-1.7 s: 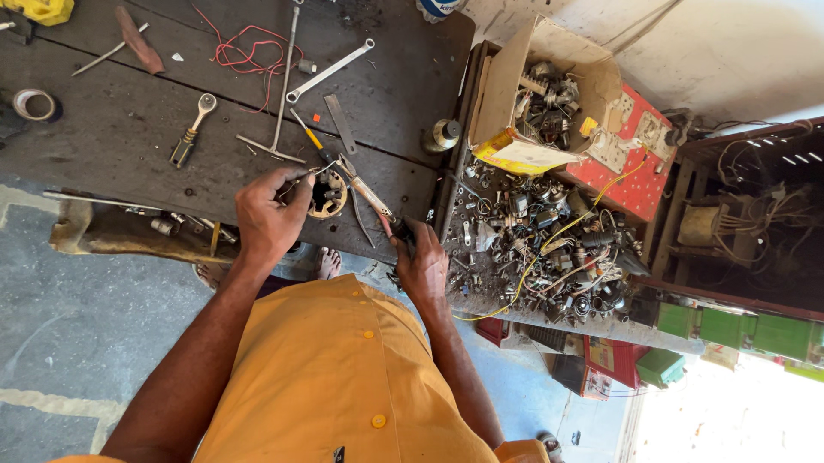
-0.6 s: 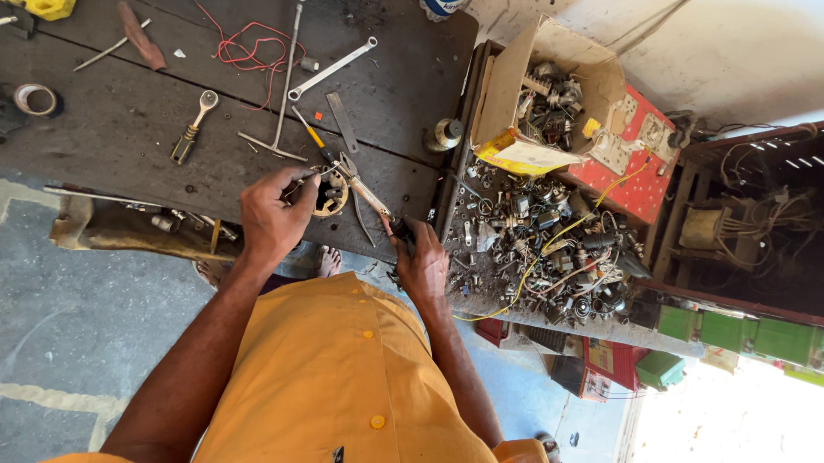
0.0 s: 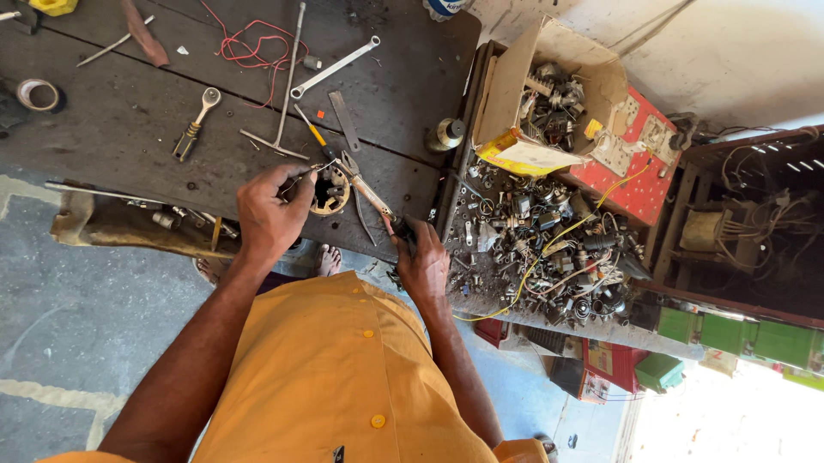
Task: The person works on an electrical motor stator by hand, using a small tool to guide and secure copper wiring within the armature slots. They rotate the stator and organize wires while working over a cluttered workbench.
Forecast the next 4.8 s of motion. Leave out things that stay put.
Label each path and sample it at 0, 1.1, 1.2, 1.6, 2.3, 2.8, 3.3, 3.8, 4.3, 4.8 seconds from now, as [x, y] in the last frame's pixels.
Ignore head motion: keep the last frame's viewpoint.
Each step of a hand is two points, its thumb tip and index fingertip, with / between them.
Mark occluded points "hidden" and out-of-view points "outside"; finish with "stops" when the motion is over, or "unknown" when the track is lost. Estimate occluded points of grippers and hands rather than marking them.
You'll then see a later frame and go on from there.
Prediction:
soldering iron with black handle: [388, 211] [387, 212] [387, 212] [387, 213] [387, 213] [387, 213] [402, 215] [404, 222] [410, 227] [411, 233]
coil of solder wire: [290, 188] [292, 188] [292, 187] [293, 187] [295, 188] [288, 187] [249, 186] [265, 212] [265, 209] [228, 198]
left hand: [312, 177]/[307, 170] [314, 178]/[308, 172] [313, 178]/[307, 171] [316, 177]/[309, 169] [317, 177]/[311, 169] [311, 176]/[310, 172] [269, 170]/[270, 177] [278, 213]/[275, 213] [284, 210]/[270, 194] [243, 189]/[241, 182]
right hand: [396, 237]/[407, 219] [395, 237]/[407, 219] [394, 238]/[407, 219] [394, 238]/[406, 220] [395, 239]/[407, 219] [394, 239]/[406, 219] [409, 242]/[420, 222] [409, 244]/[424, 231] [416, 248]/[430, 238] [418, 255]/[432, 242]

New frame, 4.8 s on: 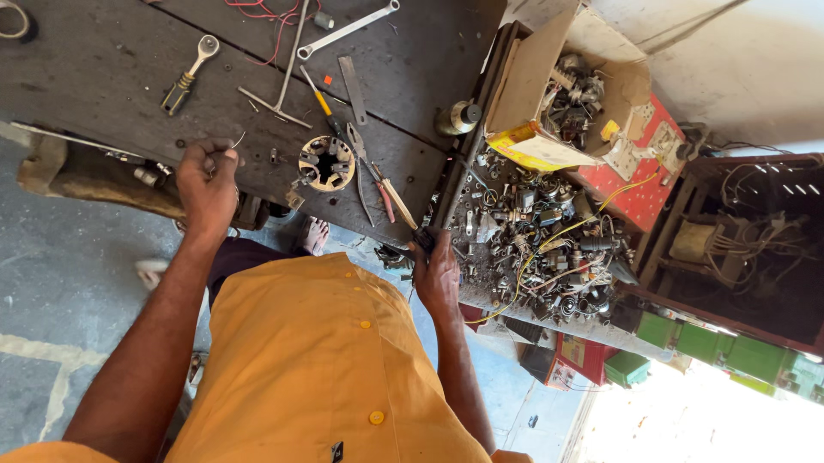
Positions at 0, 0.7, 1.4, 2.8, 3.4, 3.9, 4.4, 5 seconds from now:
coil of solder wire: [214, 162] [202, 166] [204, 163] [202, 160] [197, 154] [191, 155] [193, 153] [205, 156]
left hand: [231, 154]/[230, 146] [220, 156]/[220, 147] [223, 155]/[223, 146] [220, 155]/[216, 143] [220, 147]/[215, 137] [212, 146]/[207, 135] [218, 144]/[211, 129] [238, 141]/[234, 132]
right hand: [414, 244]/[430, 232] [411, 244]/[424, 231] [407, 245]/[418, 233] [417, 242]/[425, 232] [418, 235]/[423, 218] [422, 229]/[426, 215] [417, 233]/[424, 218] [413, 241]/[422, 229]

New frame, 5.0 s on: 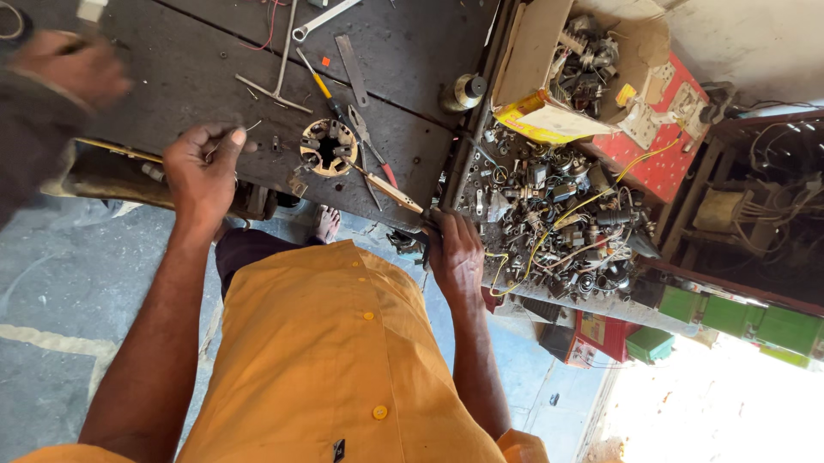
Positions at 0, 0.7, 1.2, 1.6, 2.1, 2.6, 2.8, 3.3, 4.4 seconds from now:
coil of solder wire: [212, 149] [245, 148] [247, 145] [246, 151] [262, 157] [273, 158] [283, 160] [286, 167] [300, 168]
left hand: [244, 133]/[240, 123] [275, 135]/[270, 130] [274, 135]/[268, 133] [274, 142]/[272, 137] [291, 152]/[288, 140] [300, 152]/[301, 138] [303, 157]/[309, 141] [315, 164]/[312, 151] [325, 165]/[321, 154]

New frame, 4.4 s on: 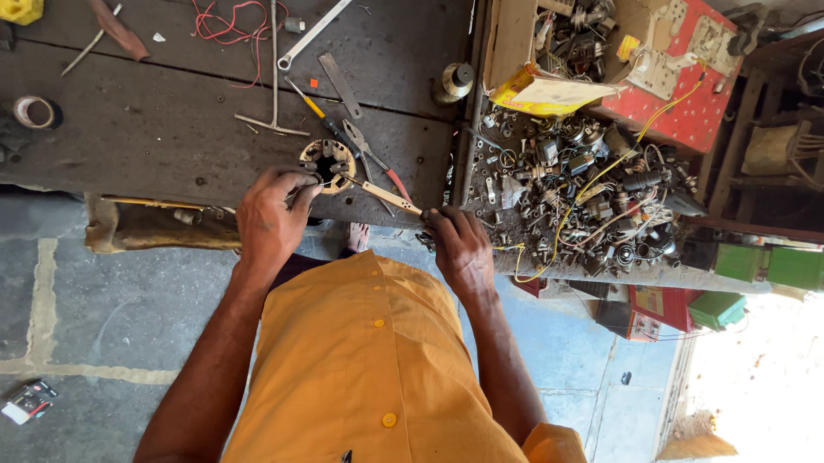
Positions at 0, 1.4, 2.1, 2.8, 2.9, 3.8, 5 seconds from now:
coil of solder wire: [294, 195] [303, 194] [304, 196] [307, 195] [307, 196] [309, 195] [187, 200]
left hand: [317, 187]/[312, 178] [320, 187]/[317, 179] [324, 191]/[319, 181] [327, 188]/[322, 181] [328, 189]/[322, 182] [328, 189]/[323, 181] [204, 191]/[196, 187]
right hand: [430, 229]/[431, 214] [422, 236]/[429, 223] [424, 239]/[431, 224] [421, 240]/[430, 225] [422, 240]/[429, 227] [419, 242]/[425, 226] [432, 236]/[437, 213]

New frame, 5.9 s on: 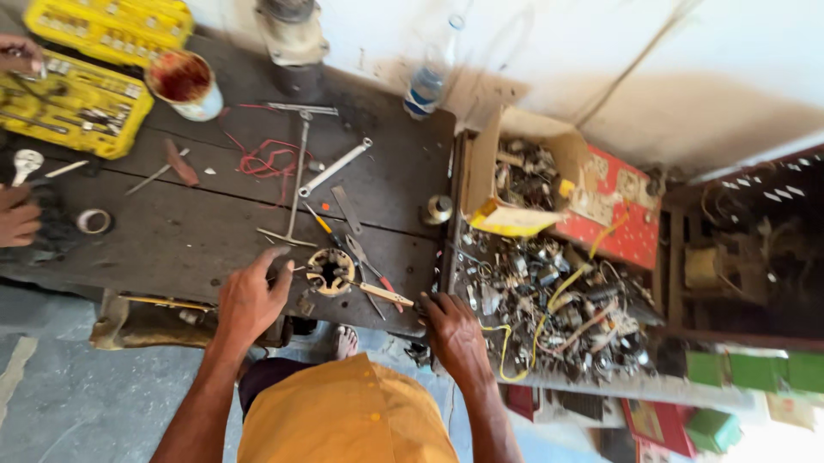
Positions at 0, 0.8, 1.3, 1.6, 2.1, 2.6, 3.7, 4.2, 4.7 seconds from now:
soldering iron with black handle: [406, 302] [420, 280] [434, 259] [427, 256] [386, 239] [421, 251] [427, 247] [431, 248] [424, 243]
coil of solder wire: [276, 273] [226, 310] [277, 357] [279, 364] [439, 372] [299, 270] [272, 246] [273, 251] [260, 267]
left hand: [290, 267]/[284, 250] [198, 291]/[213, 270] [256, 334]/[275, 313] [256, 332]/[279, 319] [469, 305]/[505, 307] [279, 231]/[284, 218] [251, 213]/[267, 195] [255, 218]/[270, 208] [239, 220]/[266, 212]
right hand: [425, 318]/[424, 294] [435, 294]/[438, 274] [446, 279]/[451, 258] [440, 276]/[443, 253] [450, 254]/[449, 227] [446, 242]/[444, 215] [434, 245]/[435, 217] [435, 250]/[436, 223] [438, 266]/[440, 236]

